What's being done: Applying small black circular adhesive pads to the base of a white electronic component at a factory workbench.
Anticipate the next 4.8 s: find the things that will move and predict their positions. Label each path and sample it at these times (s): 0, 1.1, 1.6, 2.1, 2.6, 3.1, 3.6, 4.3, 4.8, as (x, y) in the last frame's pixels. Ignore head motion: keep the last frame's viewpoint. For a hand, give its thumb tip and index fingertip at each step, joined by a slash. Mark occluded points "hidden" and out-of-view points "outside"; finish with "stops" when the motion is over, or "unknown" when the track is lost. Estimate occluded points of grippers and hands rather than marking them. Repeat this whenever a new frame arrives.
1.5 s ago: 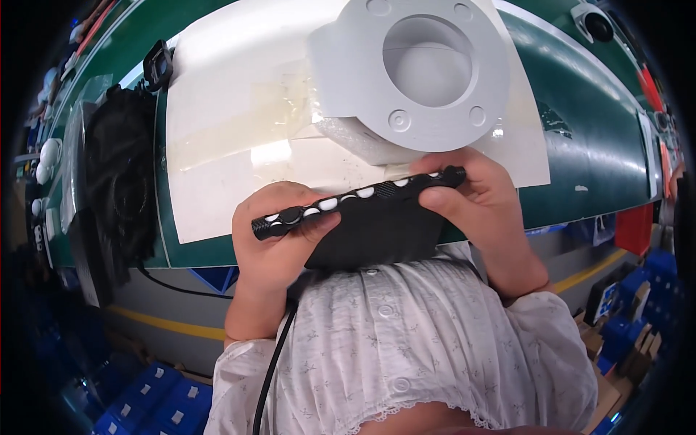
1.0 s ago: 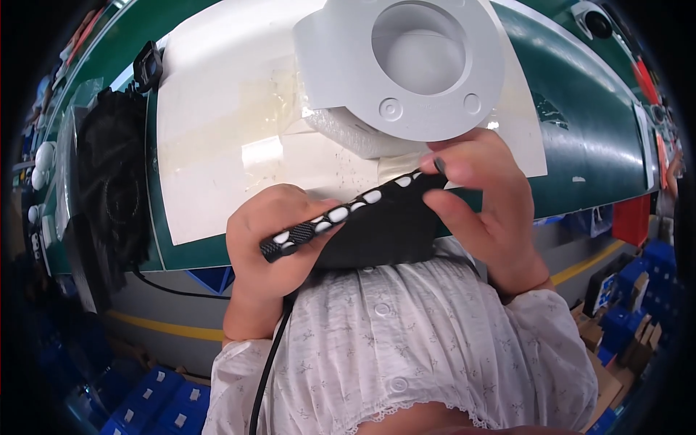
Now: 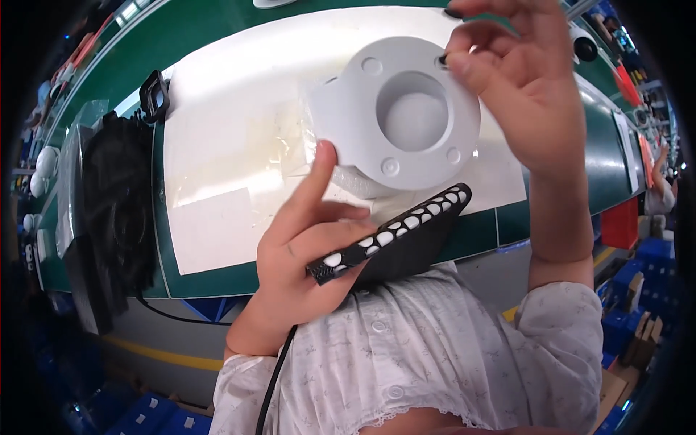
black adhesive pad sheet: (400, 237) (407, 232) (404, 234) (396, 234) (387, 240) (403, 232) (401, 229) (375, 230) (372, 226)
white round device with ring base: (394, 114) (393, 126) (394, 118) (395, 115) (401, 118) (404, 118) (413, 112) outside outside
small black round pad: (443, 60) (455, 72) (455, 72) (455, 72) (455, 72) (455, 72) (451, 66) hidden hidden
small black round pad: hidden (398, 83) (399, 73) (399, 73) (399, 73) (399, 73) (373, 80) hidden hidden
small black round pad: (452, 13) outside (421, 166) (413, 170) (410, 171) (410, 171) (398, 176) hidden hidden
left hand: (367, 248)/(369, 226) (374, 246)/(376, 217) (376, 241)/(380, 212) (376, 237)/(375, 215) (373, 236)/(368, 224) (367, 233)/(360, 223) (360, 239)/(349, 227) (342, 242)/(335, 226) (340, 238)/(331, 217)
right hand: (473, 84)/outside (419, 90)/outside (435, 167)/(438, 156) (415, 240)/(431, 182) (414, 214)/(427, 206) (471, 163)/(475, 150) (474, 103)/(453, 70) outside (433, 3)/outside

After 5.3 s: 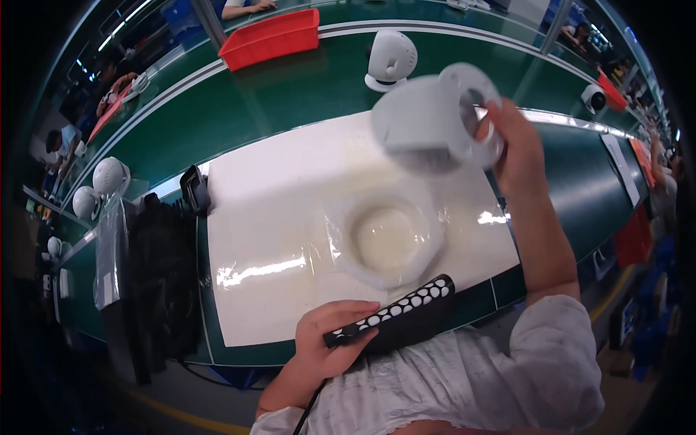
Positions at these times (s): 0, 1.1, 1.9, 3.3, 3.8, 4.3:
black adhesive pad sheet: (400, 318) (405, 326) (400, 333) (388, 325) (368, 329) (376, 329)
white round device with ring base: (435, 120) (398, 233) (398, 233) (362, 243) (346, 244) (358, 243)
small black round pad: hidden hidden hidden (380, 223) (385, 209) (390, 199)
small black round pad: hidden hidden hidden (363, 218) (372, 198) (372, 198)
small black round pad: hidden hidden (439, 300) (339, 157) hidden hidden
left hand: (374, 330)/(367, 312) (379, 324)/(371, 322) (387, 324)/(379, 320) (358, 321)/(358, 315) (342, 326)/(344, 319) (352, 326)/(348, 320)
right hand: (495, 101)/(477, 103) (436, 309)/(442, 288) (420, 318)/(431, 314) (364, 237)/(331, 181) (367, 260)/(343, 248) (382, 256)/(370, 237)

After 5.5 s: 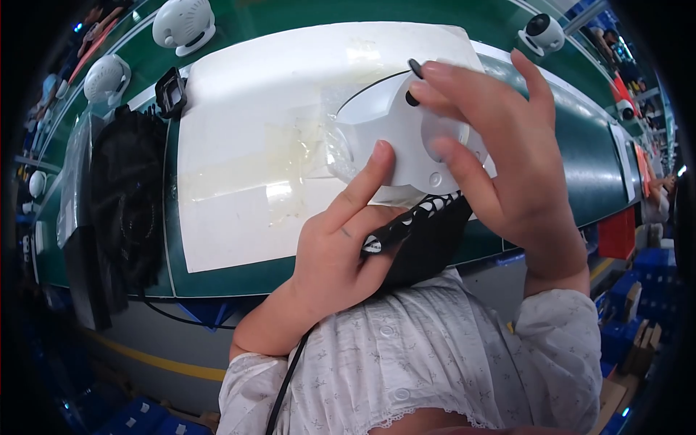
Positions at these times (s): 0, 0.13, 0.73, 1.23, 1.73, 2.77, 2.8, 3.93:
black adhesive pad sheet: (422, 237) (431, 235) (446, 235) (449, 242) (456, 239) (462, 221) (462, 221) (458, 217)
white round device with ring base: (400, 130) (412, 128) (430, 122) (427, 118) (421, 118) (414, 121) stops
small black round pad: (416, 69) (467, 135) (449, 173) stops
left hand: (395, 230)/(397, 221) (398, 229)/(400, 219) (418, 224)/(422, 214) (425, 222)/(433, 206) (428, 220)/(431, 207) (427, 212)/(433, 198) stops
right hand: (447, 131)/(429, 70) (472, 145)/(477, 109) (497, 200)/(469, 174) (495, 195)/(476, 168) (510, 191)/(490, 180) (510, 153)/(508, 146) (510, 154)/(509, 146) (507, 165)/(509, 150)

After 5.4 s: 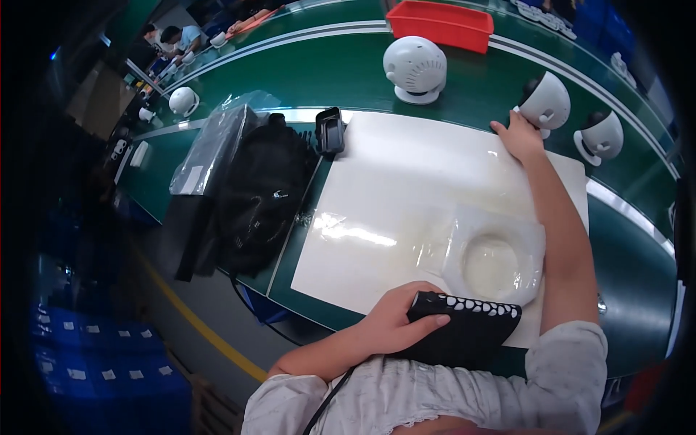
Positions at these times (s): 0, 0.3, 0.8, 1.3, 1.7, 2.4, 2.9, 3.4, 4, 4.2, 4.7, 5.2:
black adhesive pad sheet: (462, 326) (461, 328) (476, 349) (477, 350) (457, 372) (468, 363) (490, 355) (489, 344) (485, 341) (488, 337) (483, 334) (488, 330)
white round device with ring base: (544, 103) (559, 103) (521, 261) (512, 299) (512, 299) (512, 299) (512, 299) (515, 282) (508, 273) (517, 271) (519, 267) (528, 273)
small black round pad: hidden hidden hidden hidden hidden hidden (571, 267) (559, 238) stops
small black round pad: hidden hidden hidden hidden hidden hidden hidden hidden (524, 239) (528, 225) stops
small black round pad: hidden hidden hidden hidden hidden (551, 364) (601, 252) (577, 235) (534, 221) (531, 278) (505, 290) (507, 289)
left hand: (443, 320)/(442, 304) (443, 321)/(441, 305) (448, 347)/(454, 337) (449, 343)/(460, 335) (444, 355)/(469, 349) (457, 347)/(460, 339) (464, 350)/(470, 340) (459, 336)/(466, 328) (465, 330)/(462, 324) (468, 328)/(460, 324) (473, 322)/(473, 312) (475, 327)/(475, 314)
right hand: (497, 123)/(514, 112) (552, 124)/(548, 113) (561, 247)/(557, 220) (523, 353)/(539, 329) (468, 377)/(478, 366) (474, 365)/(492, 356) (592, 333)/(657, 262) (566, 284)/(608, 263) (530, 285)/(529, 250) (540, 289)/(544, 285) (509, 321)/(522, 294) (508, 328)/(510, 330)

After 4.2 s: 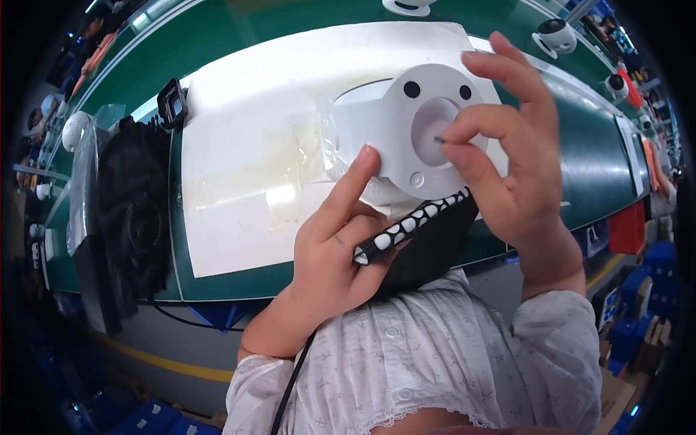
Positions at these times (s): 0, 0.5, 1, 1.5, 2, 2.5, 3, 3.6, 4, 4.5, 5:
black adhesive pad sheet: (422, 239) (414, 237) (418, 230) (424, 233) (428, 233) (414, 233) (407, 233) (411, 223) (399, 228) (393, 236) (391, 239)
white round device with ring base: (405, 130) (406, 125) (423, 126) (428, 123) (440, 128) outside outside stops
white round device with ring base: (409, 5) (409, 5) (409, 5) (409, 5) (409, 5) (409, 5) (492, 6) (438, 55) (399, 112) stops
small black round pad: (439, 139) (414, 170) (416, 169) (416, 169) (413, 172) hidden hidden hidden hidden hidden hidden
small black round pad: hidden hidden (431, 225) (466, 159) (464, 165) hidden hidden hidden hidden hidden hidden
left hand: (392, 238)/(376, 237) (393, 228)/(385, 215) (400, 233)/(389, 217) (399, 227)/(388, 211) (396, 231)/(385, 219) (378, 248)/(368, 237) (373, 253)/(364, 237) (381, 241)/(366, 231) (375, 231)/(363, 207) (365, 228)/(353, 220) (363, 231)/(352, 225)
right hand: (458, 147)/(462, 139) (435, 207)/(438, 167) (443, 218)/(445, 219) (483, 173)/(484, 162) (483, 136)/(452, 115) (389, 6)/outside (459, 27)/(471, 22) (487, 45)/(466, 34) (429, 222)/(455, 171) (450, 203)/(443, 180) (455, 204)/(477, 186)

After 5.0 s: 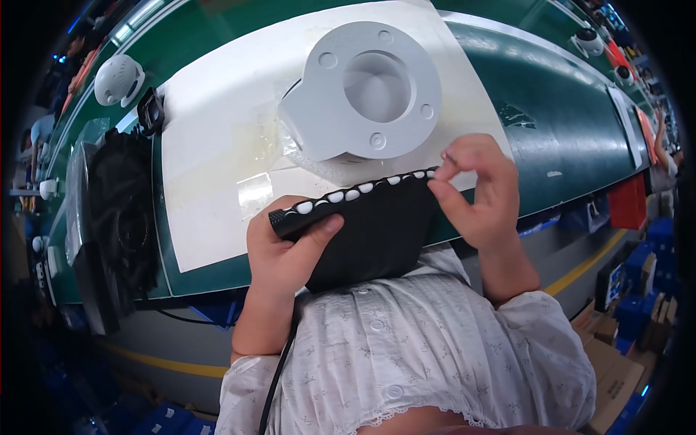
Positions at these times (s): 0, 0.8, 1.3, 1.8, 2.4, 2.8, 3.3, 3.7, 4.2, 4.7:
black adhesive pad sheet: (364, 226) (385, 241) (371, 260) (362, 264) (363, 260) (364, 254) (373, 249) (381, 242) (381, 236) (343, 230)
white round device with ring base: (361, 94) (368, 110) (354, 129) (349, 143) (361, 113) (370, 107) (370, 108) (370, 110) (373, 111) outside
small black round pad: hidden (405, 50) (391, 56) (395, 51) (399, 47) (399, 47) (399, 47) (399, 47) (403, 45) hidden
small black round pad: hidden (404, 21) (397, 35) (329, 92) (337, 74) (337, 74) (337, 74) (337, 74) (342, 73) hidden
small black round pad: hidden hidden hidden (270, 60) (383, 174) (387, 166) (387, 166) (387, 166) (389, 165) hidden
left hand: (336, 220)/(325, 214) (350, 235)/(349, 219) (335, 255)/(327, 241) (332, 256)/(322, 240) (344, 248)/(322, 242) (348, 243)/(323, 239) (351, 240)/(323, 239) (353, 237)/(326, 235) (352, 237)/(329, 233) (312, 245)/(293, 230)
right hand: (435, 185)/(455, 161) (415, 48)/outside unknown

